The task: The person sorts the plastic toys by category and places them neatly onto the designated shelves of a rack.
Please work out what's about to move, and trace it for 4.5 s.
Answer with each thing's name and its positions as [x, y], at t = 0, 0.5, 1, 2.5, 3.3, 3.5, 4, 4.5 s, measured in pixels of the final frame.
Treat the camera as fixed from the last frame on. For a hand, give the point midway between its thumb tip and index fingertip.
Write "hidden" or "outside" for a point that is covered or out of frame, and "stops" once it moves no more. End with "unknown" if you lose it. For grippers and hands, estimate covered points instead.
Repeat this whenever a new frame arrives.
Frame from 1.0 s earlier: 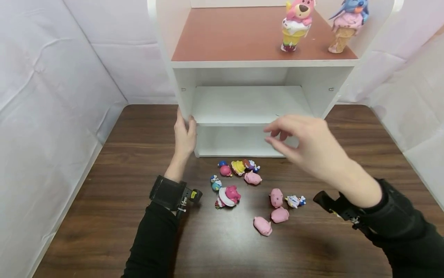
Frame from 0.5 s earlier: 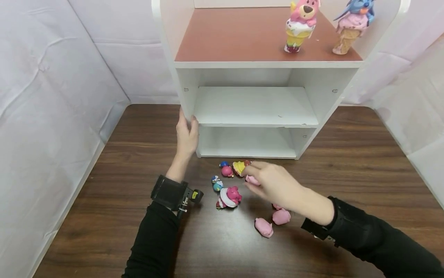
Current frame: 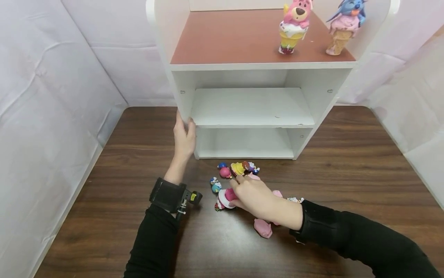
pink bear toy with orange donut: [226, 199] [223, 198] [220, 201] [239, 195] [237, 194] [236, 195] [236, 195] [236, 177]
right hand: [230, 198] [224, 200] [222, 198] [243, 188] [234, 194] [233, 194] [236, 195] [239, 180]

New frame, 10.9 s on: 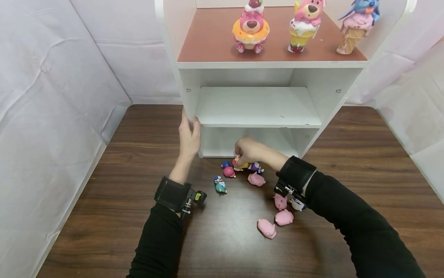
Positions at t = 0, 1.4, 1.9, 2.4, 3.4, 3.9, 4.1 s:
yellow ice cream cone toy with pink topping: [241, 164] hidden [236, 166] [239, 161] [233, 143] [207, 75] hidden
right hand: [236, 163] [238, 169] [238, 166] [237, 163] [230, 147] [204, 78] unknown

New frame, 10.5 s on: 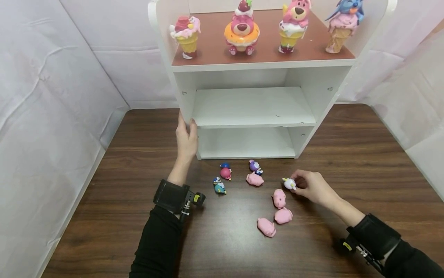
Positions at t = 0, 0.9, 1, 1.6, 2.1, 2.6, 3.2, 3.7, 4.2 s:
white and blue cow figurine: [289, 184] [295, 185] [295, 185] [291, 187] [291, 187] [288, 187] [296, 156] [304, 118] [302, 108]
right hand: [292, 188] [295, 186] [296, 185] [294, 189] [291, 190] [290, 187] [295, 157] [302, 117] [302, 104]

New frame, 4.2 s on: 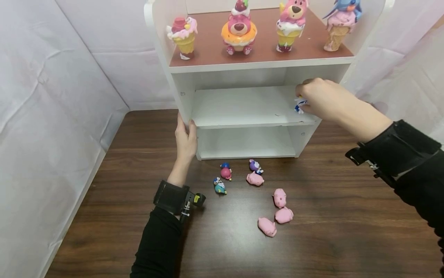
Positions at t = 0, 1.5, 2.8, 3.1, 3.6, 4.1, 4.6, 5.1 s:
right hand: [301, 103] [296, 102] [257, 165] [253, 165] [252, 167] [257, 167] [261, 168] [261, 171]

